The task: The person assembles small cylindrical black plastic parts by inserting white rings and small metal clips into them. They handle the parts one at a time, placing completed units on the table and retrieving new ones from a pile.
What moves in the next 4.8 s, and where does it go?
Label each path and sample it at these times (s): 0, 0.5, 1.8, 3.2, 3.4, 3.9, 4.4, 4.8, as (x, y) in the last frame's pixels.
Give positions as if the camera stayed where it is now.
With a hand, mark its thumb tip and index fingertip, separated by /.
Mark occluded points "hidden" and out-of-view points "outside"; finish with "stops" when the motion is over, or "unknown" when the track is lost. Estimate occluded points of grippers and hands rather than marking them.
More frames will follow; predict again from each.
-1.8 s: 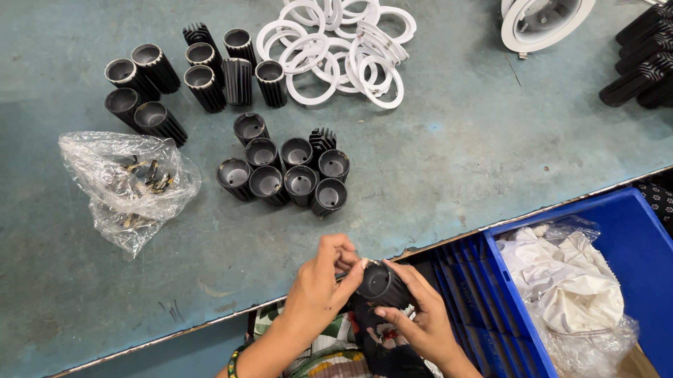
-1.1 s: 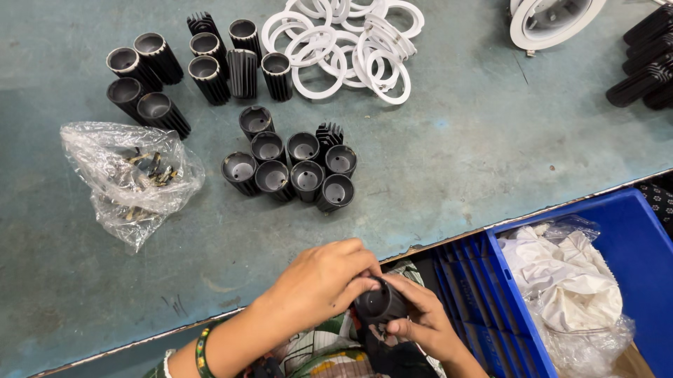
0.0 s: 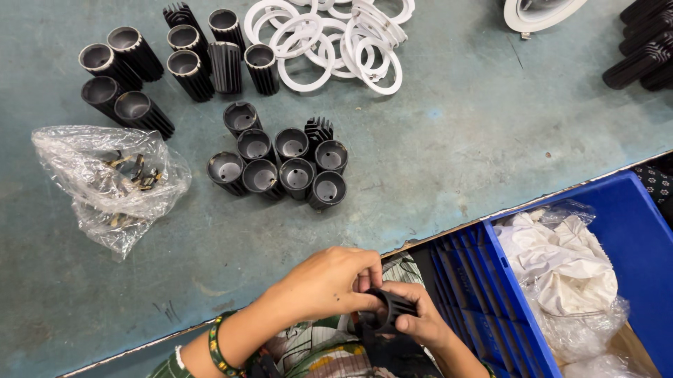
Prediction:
black ribbed cylindrical housing: (389, 309) (391, 297) (385, 309) (380, 290) (382, 288) (407, 272) (393, 285) (385, 295)
thin black and beige tape strip: hidden hidden hidden (326, 275) (323, 273) (281, 293) (342, 285) (354, 283)
left hand: (380, 308)/(372, 281) (369, 279)/(369, 271) (371, 314)/(379, 303) (294, 259)/(300, 255) (293, 260)/(298, 258) (251, 275)/(260, 266) (335, 268)/(340, 265) (367, 286)/(362, 274)
right hand: (402, 321)/(372, 307) (415, 293)/(377, 303) (378, 336)/(374, 291) (370, 310)/(385, 270) (366, 306)/(389, 268) (387, 288)/(410, 254) (381, 303)/(392, 260) (374, 296)/(393, 274)

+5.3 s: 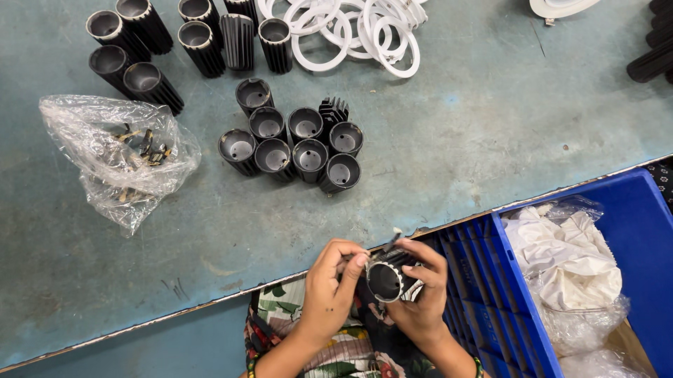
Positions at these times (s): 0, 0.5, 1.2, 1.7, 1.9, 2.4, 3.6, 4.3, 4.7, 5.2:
black ribbed cylindrical housing: (391, 280) (408, 271) (405, 268) (399, 272) (390, 274) (393, 272) (388, 282) (387, 272) (403, 254) (399, 274)
thin black and beige tape strip: (376, 252) (376, 265) hidden hidden hidden hidden hidden (356, 283) (336, 269) (348, 256)
left hand: (360, 257)/(362, 256) (367, 267)/(369, 260) (360, 288)/(380, 264) (365, 300)/(382, 272) (368, 299)/(370, 274) (351, 294)/(376, 264) (364, 300)/(373, 285) (364, 274)/(363, 276) (332, 258)/(337, 260) (334, 249)/(344, 247)
right hand: (378, 278)/(411, 268) (391, 272)/(415, 250) (394, 271)/(403, 237) (393, 272)/(390, 242) (394, 274)/(383, 243) (401, 274)/(387, 243) (391, 283)/(381, 255) (373, 294)/(383, 241) (395, 267)/(404, 231) (413, 266)/(382, 249)

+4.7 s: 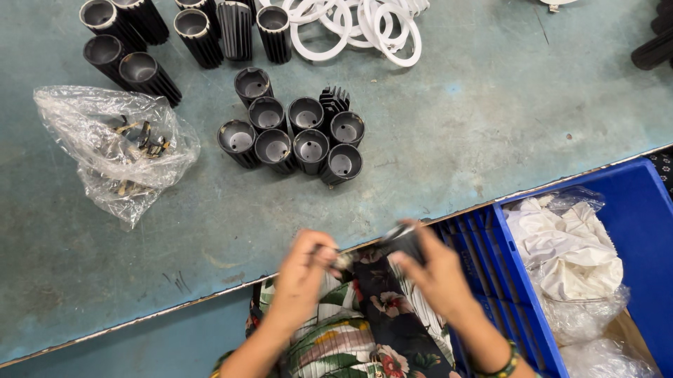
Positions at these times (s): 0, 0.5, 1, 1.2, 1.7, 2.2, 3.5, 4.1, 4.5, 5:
black ribbed cylindrical housing: (404, 245) (400, 264) (385, 268) (382, 280) (378, 282) (385, 282) (386, 236) (387, 238) (398, 237) (405, 233)
thin black and beige tape strip: (336, 259) (349, 246) (338, 240) (338, 243) (351, 262) (369, 252) hidden hidden (355, 226) (340, 220)
left hand: (333, 248)/(338, 250) (335, 239)/(345, 237) (315, 223)/(327, 232) (329, 234)/(327, 236) (362, 273)/(352, 258) (358, 241)/(361, 241) (357, 241)/(351, 227) (362, 247)/(356, 237) (367, 242)/(366, 213) (336, 213)/(334, 211)
right hand: (396, 257)/(405, 222) (415, 256)/(383, 239) (392, 292)/(385, 245) (387, 303)/(386, 258) (380, 309)/(380, 265) (392, 299)/(388, 261) (376, 250)/(388, 219) (376, 250)/(392, 220) (384, 252)/(402, 215) (392, 250)/(409, 214)

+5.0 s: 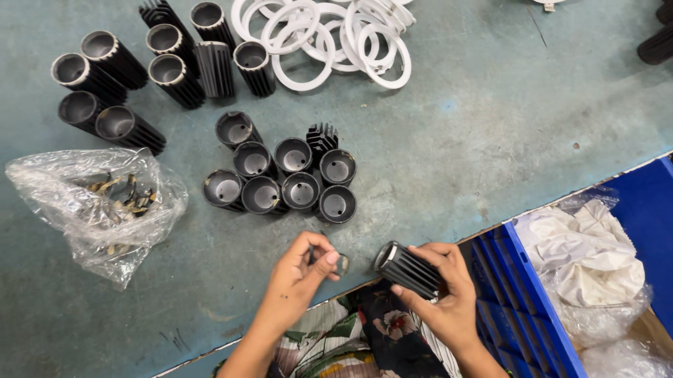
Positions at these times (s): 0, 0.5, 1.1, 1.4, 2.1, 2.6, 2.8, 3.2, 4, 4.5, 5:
black ribbed cylindrical housing: (408, 271) (416, 215) (412, 216) (411, 216) (412, 214) (410, 214) (409, 214) (411, 214) (408, 209) (404, 216) (404, 216)
clear plastic bag of scraps: (101, 206) (101, 206) (101, 206) (101, 206) (101, 206) (101, 206) (101, 206) (101, 206) (101, 206) (83, 201) (212, 252)
thin black and beige tape strip: (339, 262) (100, 192) hidden hidden hidden hidden hidden hidden hidden hidden hidden
left hand: (334, 256)/(332, 253) (90, 191)/(83, 177) (63, 203)/(63, 164) (78, 182)/(39, 148) (67, 164)/(65, 169) (87, 206)/(65, 169) (85, 193)/(70, 171) (78, 187)/(68, 188) (69, 210)/(12, 178) (124, 243)/(58, 197) (207, 323)/(169, 275)
right hand: (396, 290)/(411, 250) (411, 215)/(431, 183) (405, 218)/(433, 176) (409, 213)/(436, 178) (415, 208)/(435, 182) (414, 208)/(434, 183) (413, 208)/(433, 183) (413, 208)/(433, 183) (426, 203)/(444, 183) (434, 210)/(449, 202) (282, 283)/(271, 253)

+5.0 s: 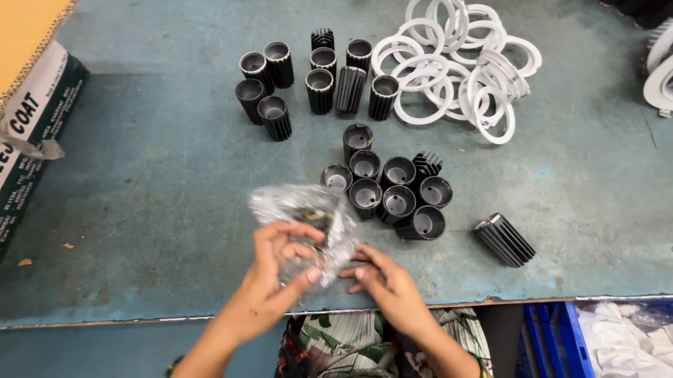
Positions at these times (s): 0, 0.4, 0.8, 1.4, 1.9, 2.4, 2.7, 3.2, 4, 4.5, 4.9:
clear plastic bag of scraps: (305, 229) (320, 232) (326, 246) (334, 256) (336, 255) (336, 253) (337, 255) (344, 253) (346, 255) (351, 258) (349, 252)
left hand: (315, 272)/(297, 225) (342, 286)/(325, 224) (364, 295)/(350, 226) (331, 257)/(337, 224) (331, 265)/(356, 238) (377, 320)/(362, 246) (381, 323)/(363, 251) (366, 303)/(349, 266) (373, 328)/(364, 275) (353, 298)/(350, 267) (336, 265)/(359, 236)
right hand: (359, 273)/(354, 246) (359, 276)/(366, 224) (359, 265)/(363, 249) (362, 269)/(374, 254) (371, 266)/(375, 248) (365, 267)/(372, 250) (369, 262)/(374, 253) (378, 266)/(382, 252) (366, 279)/(375, 261) (376, 269)/(382, 259) (377, 258)/(388, 243)

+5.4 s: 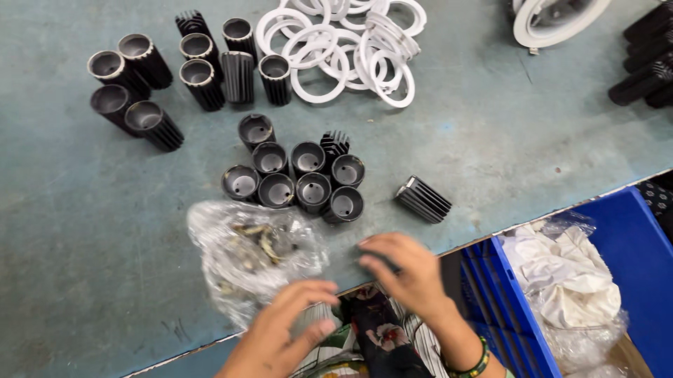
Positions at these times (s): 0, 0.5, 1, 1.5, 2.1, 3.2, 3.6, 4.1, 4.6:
black ribbed cylindrical housing: (424, 200) (414, 223) (385, 255) (389, 260) (387, 260) (385, 258) (383, 260) (384, 263) (379, 267)
clear plastic bag of scraps: (256, 258) (229, 256) stops
left hand: (332, 325)/(334, 307) (364, 317)/(359, 289) (399, 290)/(374, 217) (398, 295)/(384, 222) (397, 294)/(379, 223) (386, 284)/(382, 225) (384, 284)/(383, 227) (378, 284)/(385, 230) (354, 262)/(376, 227)
right hand: (361, 261)/(362, 243) (397, 235)/(414, 204) (390, 269)/(397, 233) (413, 282)/(411, 268) (409, 276)/(416, 265) (417, 281)/(420, 275) (422, 286)/(427, 281) (428, 293)/(433, 290) (440, 291)/(447, 290)

